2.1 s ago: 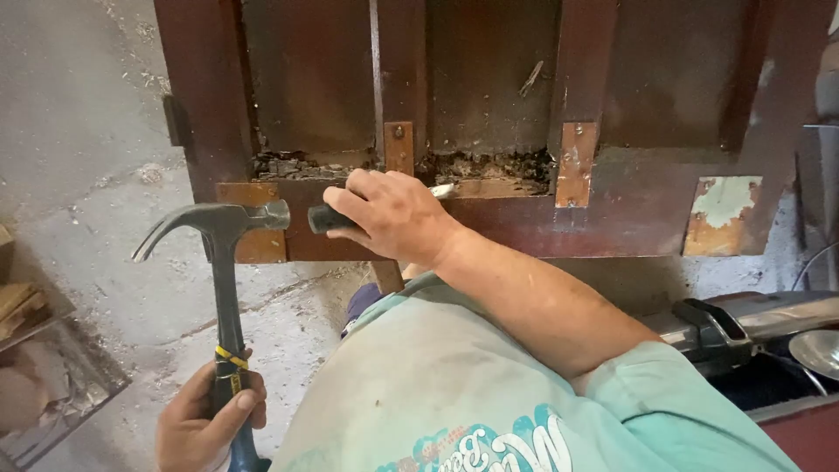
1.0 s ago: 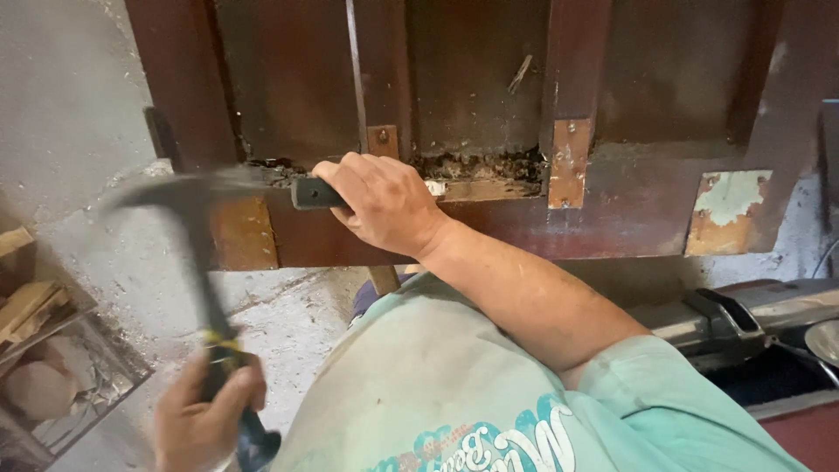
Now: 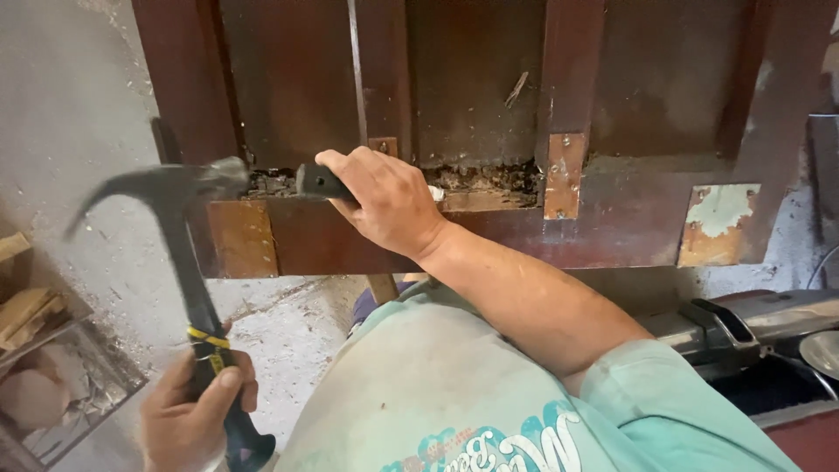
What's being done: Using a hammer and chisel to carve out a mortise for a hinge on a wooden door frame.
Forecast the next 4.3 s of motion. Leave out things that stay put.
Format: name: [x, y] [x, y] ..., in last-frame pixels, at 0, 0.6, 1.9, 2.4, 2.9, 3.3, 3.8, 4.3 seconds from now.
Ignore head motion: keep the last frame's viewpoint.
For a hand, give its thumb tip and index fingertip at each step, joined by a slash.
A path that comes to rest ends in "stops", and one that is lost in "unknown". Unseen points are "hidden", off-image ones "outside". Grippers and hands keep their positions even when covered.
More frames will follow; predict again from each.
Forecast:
black and yellow claw hammer: [193, 291] [198, 274] [204, 288] [241, 295] [237, 291] [245, 295] [256, 293] [216, 284]
left hand: [236, 368]/[234, 333] [235, 352]/[243, 333] [244, 352]/[259, 380] [266, 343]/[264, 375] [272, 341]/[277, 367] [268, 343]/[266, 370] [281, 346]/[279, 375] [264, 337]/[268, 366]
right hand: [336, 187]/[323, 161] [343, 183]/[329, 154] [335, 191]/[326, 170] [338, 201]/[329, 171] [344, 199]/[330, 171] [354, 200]/[332, 174] [353, 201]/[332, 176] [359, 200]/[342, 177]

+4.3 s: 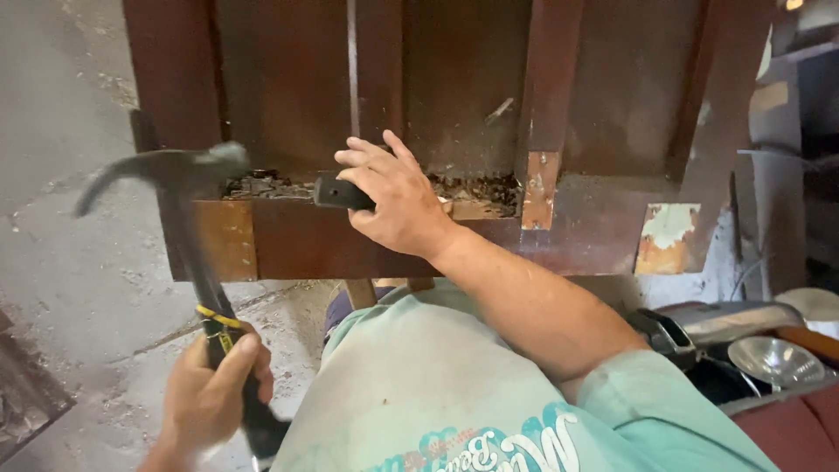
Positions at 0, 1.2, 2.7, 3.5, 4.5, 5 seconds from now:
black and yellow claw hammer: [207, 283] [232, 292] [241, 298] [277, 316] [275, 347] [319, 321]
black-handled chisel: [374, 199] [390, 198] [446, 156] [629, 147] [529, 301] [604, 226]
left hand: [255, 338]/[259, 369] [265, 348]/[264, 386] [266, 353]/[265, 377] [284, 377]/[273, 389] [270, 403]/[258, 411] [305, 386]/[300, 364]
right hand: [357, 205]/[343, 182] [372, 214]/[359, 188] [451, 169]/[432, 133] [677, 117]/[653, 94] [480, 320]/[514, 328] [650, 225]/[638, 208]

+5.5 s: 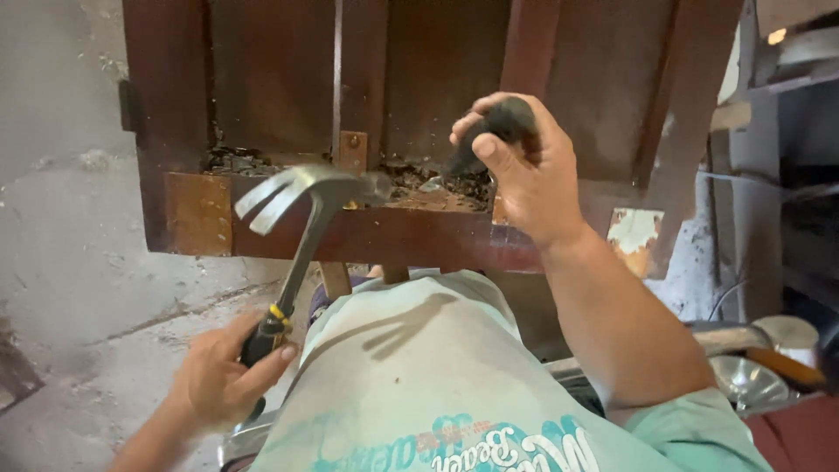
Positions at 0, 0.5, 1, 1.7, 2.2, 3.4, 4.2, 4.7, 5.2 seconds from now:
black and yellow claw hammer: [290, 288] [334, 289] [376, 275] [210, 336] [201, 335] [236, 296] [198, 284] [229, 277] [232, 272]
black-handled chisel: [482, 142] [510, 134] [526, 176] [342, 215] [343, 201] [346, 194] [347, 194] [354, 192] [361, 189]
left hand: [290, 350]/[281, 349] [314, 349]/[312, 320] [337, 341]/[343, 295] [223, 395]/[221, 387] [212, 392]/[215, 386] [240, 347]/[243, 349] [222, 338]/[233, 343] [238, 326]/[236, 345] [252, 322]/[256, 331]
right hand: [479, 140]/[480, 112] [528, 117]/[526, 103] [551, 173]/[565, 152] [317, 232]/[308, 213] [316, 211]/[317, 191] [319, 190]/[313, 184] [327, 195]/[318, 185] [332, 200]/[325, 181] [337, 194]/[331, 176]

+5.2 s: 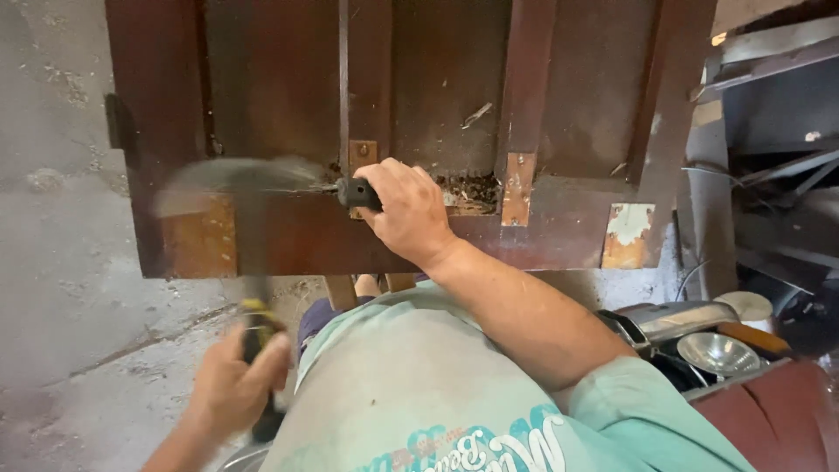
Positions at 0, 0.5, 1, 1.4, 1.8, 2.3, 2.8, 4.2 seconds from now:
black and yellow claw hammer: [256, 288] [233, 299] [287, 301] [200, 318] [207, 323] [229, 315] [152, 311] [239, 330]
black-handled chisel: [391, 195] [399, 194] [421, 198] [360, 219] [359, 203] [365, 196] [363, 196] [357, 214]
left hand: [282, 340]/[284, 349] [266, 359]/[267, 372] [292, 355]/[284, 372] [230, 374]/[231, 382] [238, 382]/[242, 383] [247, 375]/[247, 386] [239, 372]/[245, 400] [262, 380]/[262, 395]
right hand: [365, 202]/[362, 184] [383, 202]/[378, 185] [412, 209]/[394, 190] [343, 225]/[335, 211] [337, 202]/[332, 189] [336, 193]/[337, 180] [337, 195]/[335, 184] [318, 229]/[322, 205]

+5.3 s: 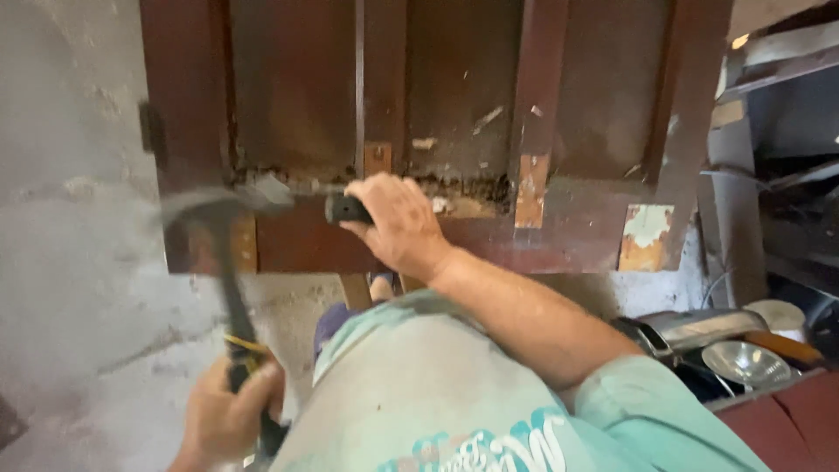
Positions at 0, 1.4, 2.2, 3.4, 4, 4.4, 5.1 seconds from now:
black and yellow claw hammer: [237, 315] [227, 305] [275, 303] [261, 311] [270, 310] [272, 300] [285, 301]
black-handled chisel: [379, 207] [390, 201] [390, 201] [393, 204] [394, 207] [419, 171] [554, 129]
left hand: [272, 378]/[269, 406] [282, 354]/[284, 384] [290, 357]/[286, 376] [296, 353]/[300, 367] [303, 359]/[304, 365] [302, 348]/[299, 381] [307, 354]/[301, 371]
right hand: [342, 221]/[351, 197] [365, 212]/[362, 187] [364, 215]/[357, 186] [368, 219]/[356, 190] [367, 222]/[361, 194] [388, 182]/[380, 142] [554, 105]/[549, 97]

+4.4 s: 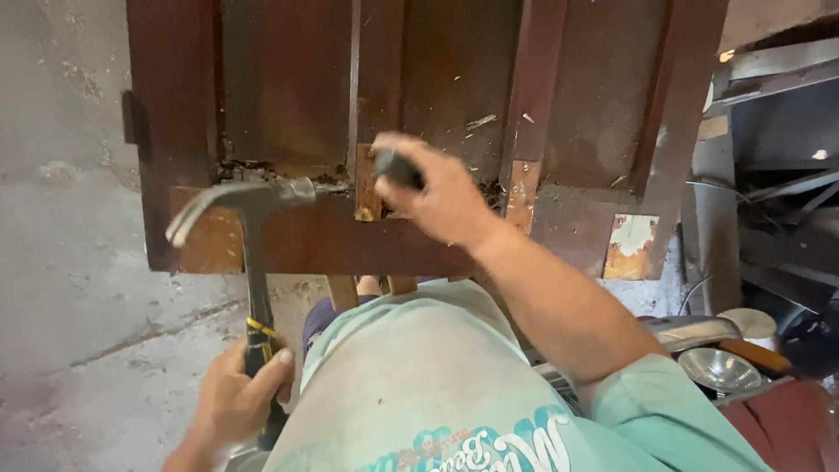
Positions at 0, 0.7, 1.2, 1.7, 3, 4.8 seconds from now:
black and yellow claw hammer: [257, 302] [271, 303] [304, 302] [294, 326] [229, 376] [269, 384]
black-handled chisel: [413, 177] [550, 142] [557, 161] [477, 158] [384, 228] [384, 221]
left hand: [286, 352]/[283, 385] [292, 358]/[286, 375] [314, 357]/[308, 366] [307, 381]/[300, 389] [285, 421]/[278, 426] [271, 421]/[270, 402]
right hand: [381, 187]/[374, 146] [550, 118]/[545, 110] [553, 142]/[558, 149] [447, 165]/[449, 129] [346, 243]/[351, 240] [345, 233]/[350, 234]

